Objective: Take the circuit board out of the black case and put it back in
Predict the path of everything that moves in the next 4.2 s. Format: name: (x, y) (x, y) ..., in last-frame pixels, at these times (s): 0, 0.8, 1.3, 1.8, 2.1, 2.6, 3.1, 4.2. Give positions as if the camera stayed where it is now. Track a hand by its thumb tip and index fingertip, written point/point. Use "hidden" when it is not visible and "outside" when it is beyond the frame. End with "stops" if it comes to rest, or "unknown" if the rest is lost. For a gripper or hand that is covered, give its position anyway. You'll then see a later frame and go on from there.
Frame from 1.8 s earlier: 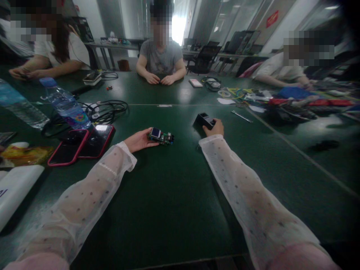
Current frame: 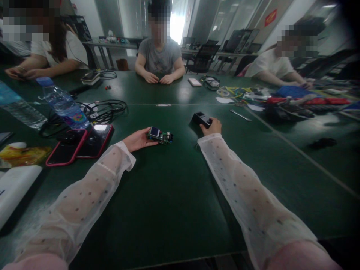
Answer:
black plastic case: (202, 121) (165, 129) (163, 136) stops
right hand: (201, 126)/(208, 119) (166, 137)/(170, 124) (165, 145)/(167, 131) stops

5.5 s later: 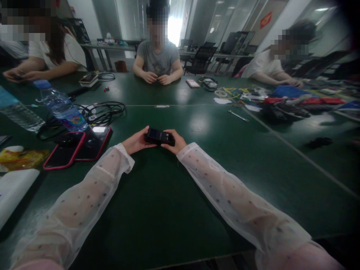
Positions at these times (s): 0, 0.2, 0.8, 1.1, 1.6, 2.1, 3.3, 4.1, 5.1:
black plastic case: (160, 137) (160, 137) (183, 113) (198, 117) (199, 123) (200, 122) (199, 122) (166, 128) (160, 138)
left hand: (149, 127)/(155, 131) (149, 128)/(154, 131) (151, 134)/(156, 132) stops
right hand: (162, 145)/(164, 133) (163, 145)/(164, 132) (181, 123)/(190, 112) (195, 123)/(205, 116) (198, 127)/(205, 120) (198, 127)/(205, 120) (198, 128)/(206, 121) (166, 137)/(170, 124) (163, 145)/(164, 132)

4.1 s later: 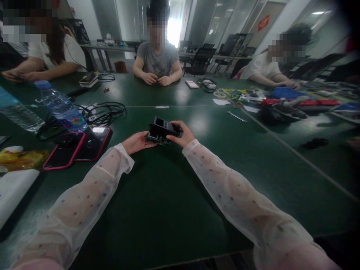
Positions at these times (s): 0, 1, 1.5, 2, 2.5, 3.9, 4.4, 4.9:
black plastic case: (165, 128) (160, 138) (160, 138) (159, 138) (160, 137) (161, 135) (191, 114) (202, 121)
right hand: (166, 137)/(170, 124) (163, 146)/(163, 133) (163, 146)/(164, 132) (162, 146)/(164, 132) (162, 146)/(164, 130) (163, 142)/(165, 130) (190, 120)/(198, 111) (201, 125)/(208, 118)

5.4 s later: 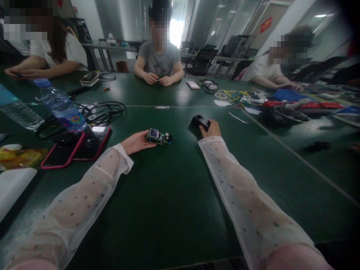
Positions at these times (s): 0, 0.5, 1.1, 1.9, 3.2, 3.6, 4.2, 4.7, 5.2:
black plastic case: (201, 124) (201, 124) (201, 123) (167, 129) (159, 140) (159, 139) (158, 138) (159, 137) (195, 116)
right hand: (201, 127)/(207, 121) (201, 127)/(208, 121) (201, 128)/(207, 122) (168, 134)/(171, 123) (162, 146)/(163, 132) (162, 146)/(164, 133) (161, 147)/(163, 134) (161, 145)/(164, 132) (193, 123)/(203, 113)

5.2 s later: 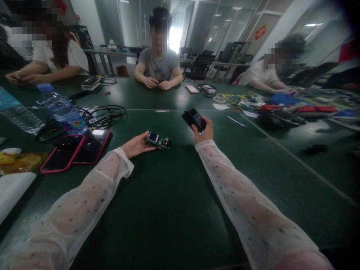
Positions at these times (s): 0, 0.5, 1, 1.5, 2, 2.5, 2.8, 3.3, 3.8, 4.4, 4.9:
black plastic case: (194, 120) (197, 125) (196, 127) (196, 126) (196, 127) (196, 127) (196, 126) (196, 126) (197, 126) (196, 126) (178, 125)
right hand: (193, 126)/(202, 117) (197, 130)/(204, 123) (196, 131)/(202, 124) (196, 131)/(202, 124) (195, 131)/(203, 124) (196, 131)/(203, 125) (195, 131)/(202, 125) (196, 131)/(203, 125) (196, 131)/(202, 125) (196, 131)/(203, 125) (178, 131)/(183, 124)

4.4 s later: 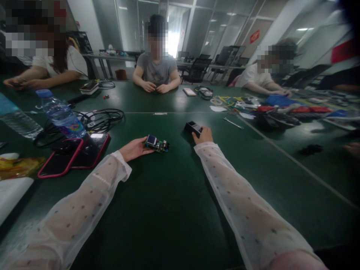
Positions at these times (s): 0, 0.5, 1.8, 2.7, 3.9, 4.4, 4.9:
black plastic case: (193, 129) (175, 128) (157, 145) stops
right hand: (193, 134)/(200, 128) (175, 134)/(181, 127) (160, 153)/(161, 140) stops

